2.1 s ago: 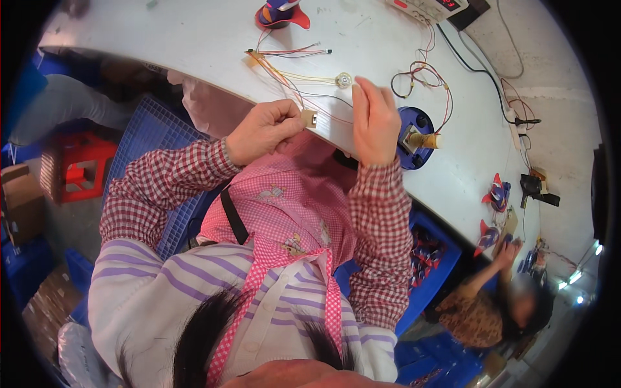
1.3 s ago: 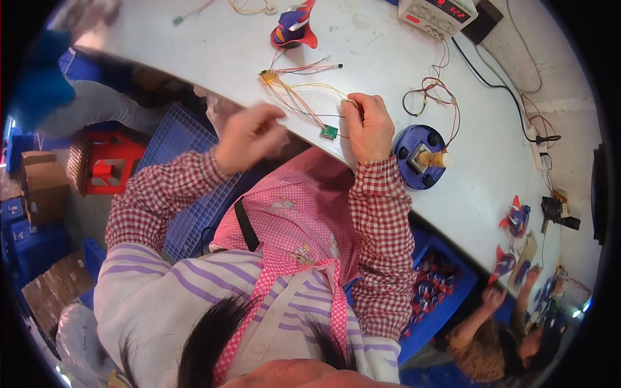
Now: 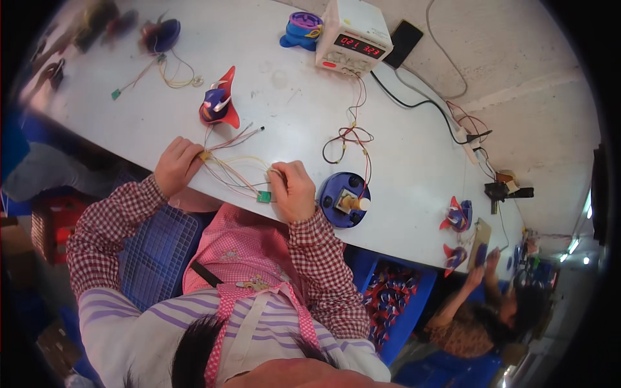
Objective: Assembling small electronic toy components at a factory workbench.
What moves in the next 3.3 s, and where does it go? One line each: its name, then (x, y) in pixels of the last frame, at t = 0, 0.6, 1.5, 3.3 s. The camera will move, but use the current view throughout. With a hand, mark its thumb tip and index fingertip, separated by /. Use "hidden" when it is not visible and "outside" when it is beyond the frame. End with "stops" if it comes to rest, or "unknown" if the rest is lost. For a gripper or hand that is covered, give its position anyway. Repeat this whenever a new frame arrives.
left hand: (201, 156)/(203, 147) (196, 163)/(201, 150) (250, 216)/(252, 213) (257, 197)/(255, 204)
right hand: (273, 175)/(275, 166) (274, 172)/(276, 165) (272, 189)/(272, 179) (270, 210)/(267, 204)

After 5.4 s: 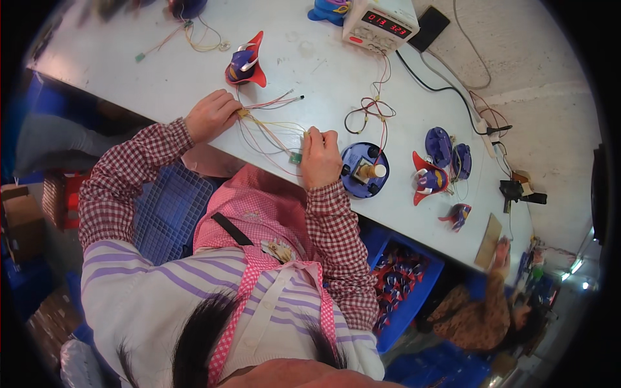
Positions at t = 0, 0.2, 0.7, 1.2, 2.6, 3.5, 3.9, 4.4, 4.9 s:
purple toy figure with red cape: (244, 65) (244, 65) (244, 65) (244, 65) (244, 65) (244, 65) (244, 65) (250, 64) (355, 148)
wire harness with circuit boards and speaker: (269, 130) (269, 131) (261, 129) (261, 129) (262, 125) (255, 130) (244, 122) (271, 114) (344, 197)
wooden-handled power test probe: (369, 172) (369, 172) (369, 172) (363, 179) (400, 149) stops
left hand: (237, 112)/(242, 104) (236, 113)/(241, 104) (320, 190)/(337, 143) (356, 195)/(371, 143) (271, 152)/(277, 135) (274, 163)/(278, 159) (233, 104)/(226, 73) (243, 83)/(253, 54) (339, 164)/(352, 131)
right hand: (309, 137)/(312, 130) (308, 138)/(311, 129) (370, 184)/(397, 172) (356, 177)/(364, 171) (306, 156)/(307, 148) (285, 172)/(284, 164) (252, 138)/(255, 122) (242, 107)/(245, 103) (380, 164)/(384, 157)

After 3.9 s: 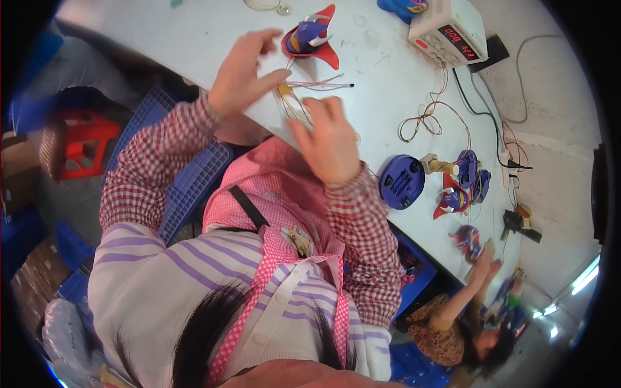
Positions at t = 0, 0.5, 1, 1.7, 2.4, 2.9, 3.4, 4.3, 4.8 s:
purple toy figure with red cape: (310, 37) (312, 36) (406, 159) (393, 149) outside outside stops
round blue toy base: (401, 181) (401, 181) (399, 188) (394, 159) hidden hidden hidden hidden hidden
wire harness with circuit boards and speaker: (296, 101) (325, 97) (379, 201) (349, 190) hidden hidden hidden hidden hidden
purple toy figure with red cape: (451, 199) (451, 199) (451, 199) (451, 199) (451, 199) (451, 199) (438, 203) (392, 219) (403, 230)
round blue toy base: (467, 169) (467, 169) (467, 169) (467, 169) (467, 169) (467, 169) (467, 169) (445, 170) (454, 191)
wire harness with circuit boards and speaker: hidden hidden hidden hidden (470, 202) (470, 202) (470, 202) (434, 202) (436, 210)
left hand: (283, 76)/(284, 39) (297, 54)/(313, 24) (387, 171)/(404, 139) (374, 162)/(390, 120) outside (408, 195)/(436, 191) (428, 209)/(451, 192) (377, 227)/(408, 211) (381, 238)/(416, 217)
right hand: (301, 121)/(310, 104) (294, 82)/(297, 77) (418, 175)/(422, 169) (406, 158)/(422, 146) (355, 155)/(366, 150) (366, 187)/(376, 182) (419, 259)/(422, 255) (442, 169)/(467, 167) (467, 196)/(469, 191)

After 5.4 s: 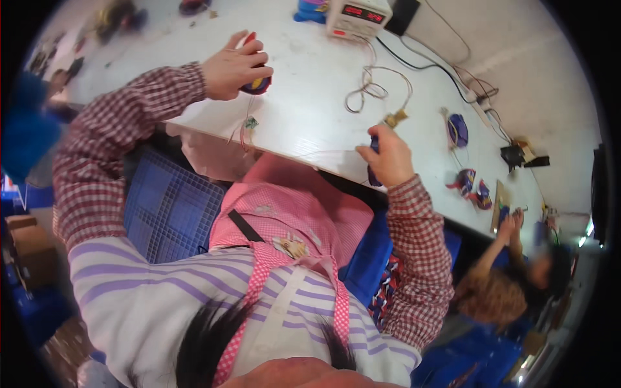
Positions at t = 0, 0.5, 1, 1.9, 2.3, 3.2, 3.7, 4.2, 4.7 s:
wooden-handled power test probe: (395, 118) (395, 118) (399, 120) (364, 133) stops
purple toy figure with red cape: (255, 76) (256, 41) (243, 55) stops
round blue toy base: (376, 160) (357, 127) (356, 130) stops
wire harness with circuit boards and speaker: (246, 132) (249, 98) (249, 98) (249, 98) (249, 98) (244, 118) (247, 110) (259, 108) (259, 118)
left hand: (236, 78)/(263, 70) (251, 59)/(263, 56) (339, 110)/(336, 94) (339, 115)/(340, 108) (340, 114)/(343, 106) (208, 148)/(203, 139) (224, 150)/(220, 138) (244, 117)/(248, 99) (250, 101)/(264, 85)
right hand: (364, 148)/(373, 133) (333, 118)/(343, 106) (393, 119)/(406, 114) (356, 136)/(362, 126) (357, 132)/(361, 126) (233, 164)/(232, 161) (252, 148)/(246, 147) (272, 156)/(266, 158) unknown

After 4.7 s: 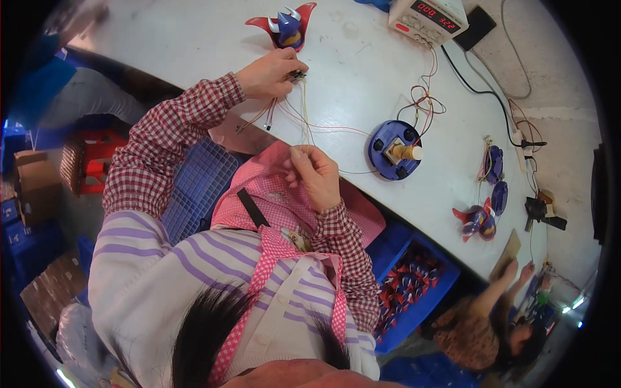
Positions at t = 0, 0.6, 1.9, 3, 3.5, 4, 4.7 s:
wire harness with circuit boards and speaker: (291, 105) (304, 111) (294, 108) (289, 106) hidden hidden (289, 110)
left hand: (285, 82)/(304, 68) (311, 83)/(308, 78) (274, 91)/(270, 72) (249, 151)/(246, 143) unknown

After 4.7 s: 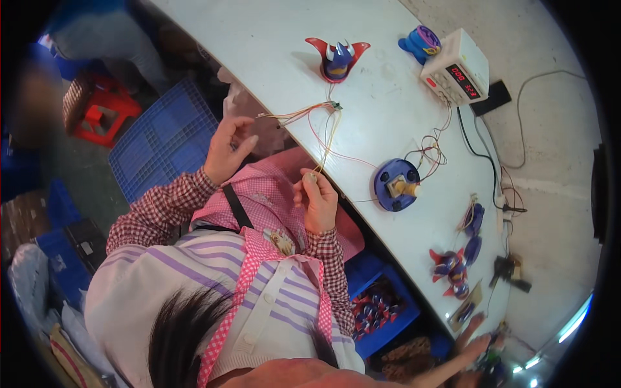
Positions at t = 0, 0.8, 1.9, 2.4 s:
left hand: (252, 143)/(254, 122) (334, 102)/(336, 97) (266, 128)/(273, 130) (301, 156)/(297, 159)

